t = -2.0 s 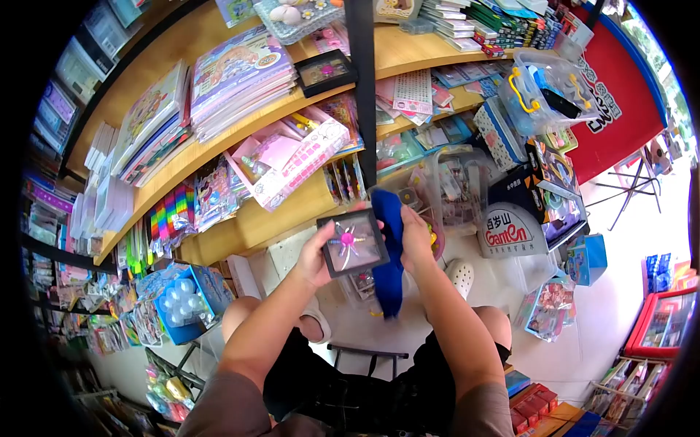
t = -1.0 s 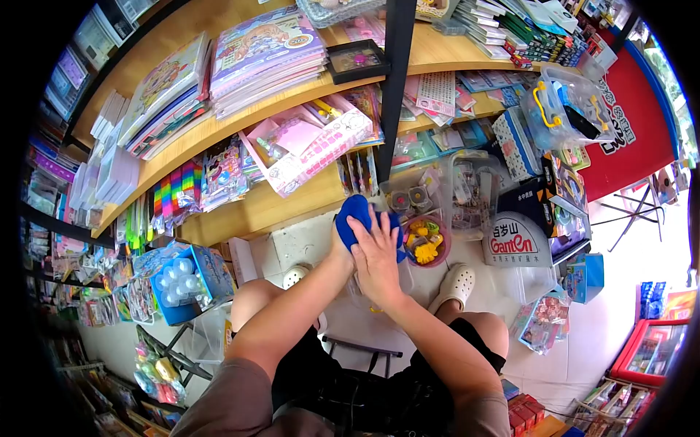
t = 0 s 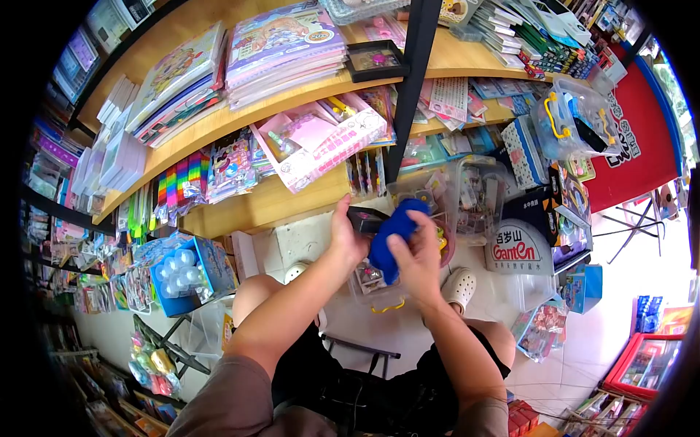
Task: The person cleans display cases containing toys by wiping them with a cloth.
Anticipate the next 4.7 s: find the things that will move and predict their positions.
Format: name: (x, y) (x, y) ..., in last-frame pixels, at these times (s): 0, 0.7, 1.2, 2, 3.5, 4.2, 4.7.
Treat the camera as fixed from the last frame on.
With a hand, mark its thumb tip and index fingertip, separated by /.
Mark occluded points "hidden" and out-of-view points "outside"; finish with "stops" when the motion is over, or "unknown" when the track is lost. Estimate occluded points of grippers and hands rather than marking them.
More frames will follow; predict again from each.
black display case with pink toy: (369, 221) (377, 220) (381, 233) hidden (381, 248) (371, 252) (371, 259)
blue cloth: (395, 237) (418, 250) (406, 236) (397, 234) (415, 250) (401, 247) (385, 233)
left hand: (349, 194)/(371, 202) (348, 191)/(377, 204) (372, 205)/(400, 215) (375, 202)/(392, 211) (369, 208)/(405, 238) (363, 211)/(399, 233) (364, 217)/(395, 237)
right hand: (390, 239)/(406, 216) (432, 235)/(439, 234) (388, 244)/(397, 235) (392, 248)/(406, 228) (416, 232)/(418, 227) (400, 231)/(398, 226) (377, 232)/(381, 222)

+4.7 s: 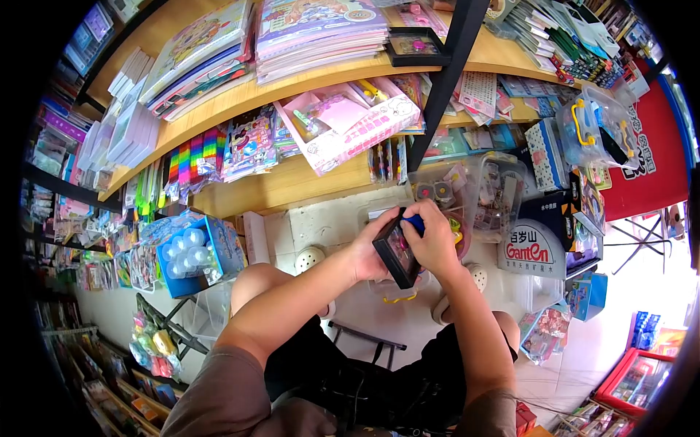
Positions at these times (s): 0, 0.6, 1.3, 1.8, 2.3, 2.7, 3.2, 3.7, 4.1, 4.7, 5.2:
black display case with pink toy: (397, 250) (400, 255) (400, 255) (398, 260) (397, 258) (406, 257) (405, 255) (411, 247) (435, 252) (407, 258) (404, 242)
blue cloth: (415, 225) (419, 228) (423, 235) (419, 267) (416, 265) (419, 220) (451, 253) (425, 268) (402, 289) (426, 257) (413, 249)
left hand: (393, 207)/(422, 229) (400, 216)/(418, 231) (401, 209)/(415, 230) (417, 228)/(413, 233) (412, 229)/(409, 226) (422, 240)/(420, 224) (413, 232)/(412, 217) (414, 246)/(408, 209) (431, 256)/(432, 206) (425, 260)/(431, 234) (413, 243)/(415, 219)
right hand: (406, 223)/(411, 213) (409, 229)/(415, 221) (411, 236)/(419, 230) (410, 240)/(420, 239) (411, 234)/(419, 237) (417, 230)/(421, 233) (415, 232)/(424, 237) (399, 246)/(394, 253) (419, 241)/(407, 248) (424, 239)/(426, 235) (405, 249)/(412, 257)

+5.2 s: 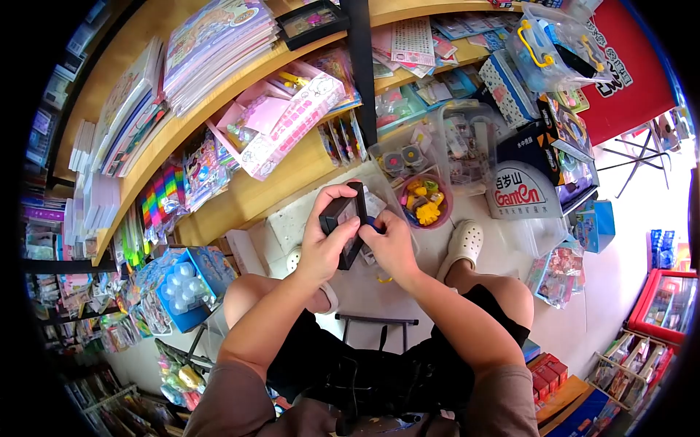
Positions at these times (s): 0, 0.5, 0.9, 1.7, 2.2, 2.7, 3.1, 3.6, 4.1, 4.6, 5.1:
black display case with pink toy: (346, 224) (353, 220) (358, 223) (363, 227) (296, 198) (320, 194) (308, 190) (315, 198) (341, 202) (330, 199) (351, 202)
blue cloth: (373, 225) (366, 269) (366, 280) (364, 295) (398, 259) (368, 319) (388, 285) (390, 245) (380, 226) (358, 245) (395, 211)
left hand: (356, 222)/(352, 197) (367, 238)/(367, 209) (368, 240)/(366, 211) (367, 247)/(359, 215) (298, 205)/(287, 170) (331, 202)/(318, 168) (313, 193)/(302, 161) (311, 196)/(309, 163) (353, 216)/(349, 185) (342, 217)/(337, 186) (321, 213)/(357, 159)
right hand: (363, 228)/(376, 234) (363, 228)/(352, 234) (358, 240)/(344, 245) (351, 262)/(345, 267) (417, 243)/(408, 246) (363, 302)/(353, 305) (382, 274)/(365, 271) (391, 233)/(373, 224) (361, 211)/(356, 214) (335, 231)/(335, 231) (372, 207)/(376, 196)

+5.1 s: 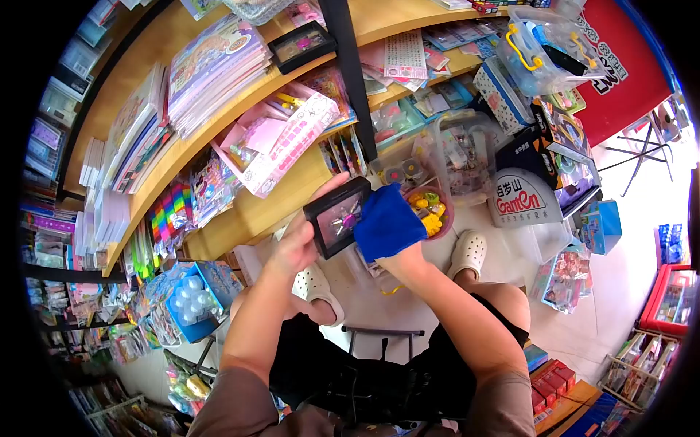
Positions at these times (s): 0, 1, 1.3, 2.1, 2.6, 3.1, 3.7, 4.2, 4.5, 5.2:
black display case with pink toy: (340, 216) (336, 215) (315, 209) (325, 205) (309, 196) (346, 204) (331, 213) (366, 241) (383, 254) (328, 208)
blue cloth: (387, 224) (358, 262) (365, 248) (362, 246) (376, 250) (379, 216) (405, 204) (369, 222) (394, 203) (395, 223)
left hand: (310, 227)/(348, 176) (330, 219)/(341, 174) (287, 201)/(324, 163) (280, 185)/(320, 169) (257, 187)/(307, 159) (311, 188)/(341, 169) (274, 186)/(337, 174) (368, 213)/(388, 210) (363, 212)/(398, 227) (275, 174)/(340, 167)
right hand: (365, 220)/(369, 210) (337, 246)/(331, 249) (374, 225)/(366, 220) (337, 240)/(337, 239) (383, 223)/(374, 225) (365, 194)/(366, 195) (389, 210)/(392, 200) (353, 222)/(375, 191) (372, 204)/(371, 201) (388, 202)/(386, 198)

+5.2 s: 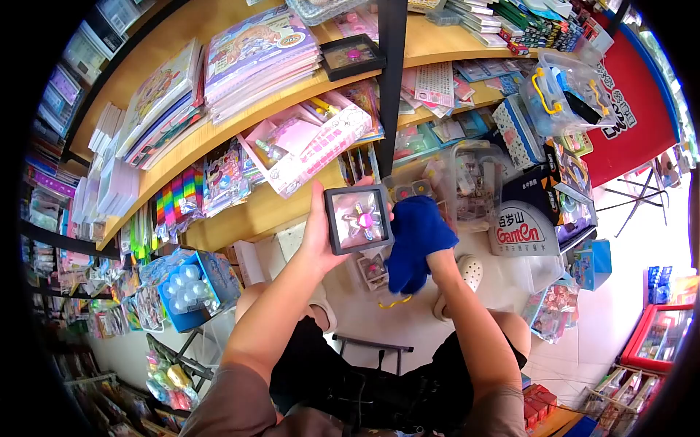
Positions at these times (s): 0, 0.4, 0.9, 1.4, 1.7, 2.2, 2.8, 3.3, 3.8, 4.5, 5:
black display case with pink toy: (358, 219) (374, 231) (360, 233) (367, 233) (367, 232) (363, 236) (369, 233) (362, 231) (360, 230) (357, 222) (359, 213)
blue cloth: (416, 240) (410, 222) (386, 238) (400, 233) (397, 238) (387, 248) (400, 256) (369, 239) (422, 236) (375, 250) (393, 262)
left hand: (312, 178)/(373, 181) (345, 192)/(381, 191) (349, 198)/(384, 199) (345, 191)/(386, 197) (350, 189)/(390, 199) (356, 192)/(397, 205) (344, 182)/(392, 197) (343, 187)/(385, 198) (334, 182)/(380, 193) (331, 194)/(361, 179) (316, 182)/(362, 167)
right hand: (412, 220)/(409, 217) (392, 220)/(390, 207) (371, 243)/(369, 228) (384, 234)/(378, 217) (391, 233)/(388, 220) (378, 253)/(375, 248) (403, 257)/(396, 250) (368, 254)/(370, 240) (420, 232)/(416, 224) (366, 252)/(374, 250) (406, 224)/(386, 228)

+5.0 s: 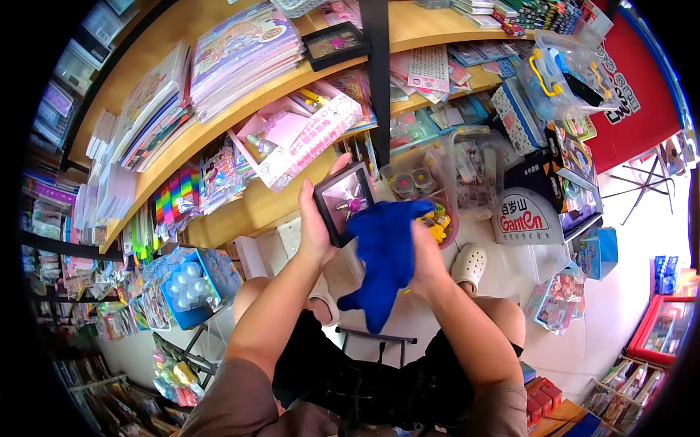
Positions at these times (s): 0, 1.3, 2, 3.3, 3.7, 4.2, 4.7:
black display case with pink toy: (347, 204) (350, 211) (335, 208) (351, 223) (348, 216) (335, 206) (334, 209)
blue cloth: (384, 253) (361, 235) (380, 222) (360, 229) (367, 233) (368, 235) (360, 247)
left hand: (300, 174)/(349, 157) (323, 191)/(351, 172) (290, 173)/(343, 158) (320, 184)/(372, 180) (325, 196)/(354, 175) (293, 183)/(344, 160) (299, 205)/(336, 165)
right hand: (396, 214)/(376, 218) (360, 239)/(364, 224) (371, 239)/(375, 219) (375, 237)/(377, 227) (371, 223)/(373, 225) (369, 229)/(370, 232) (358, 229)/(352, 232)

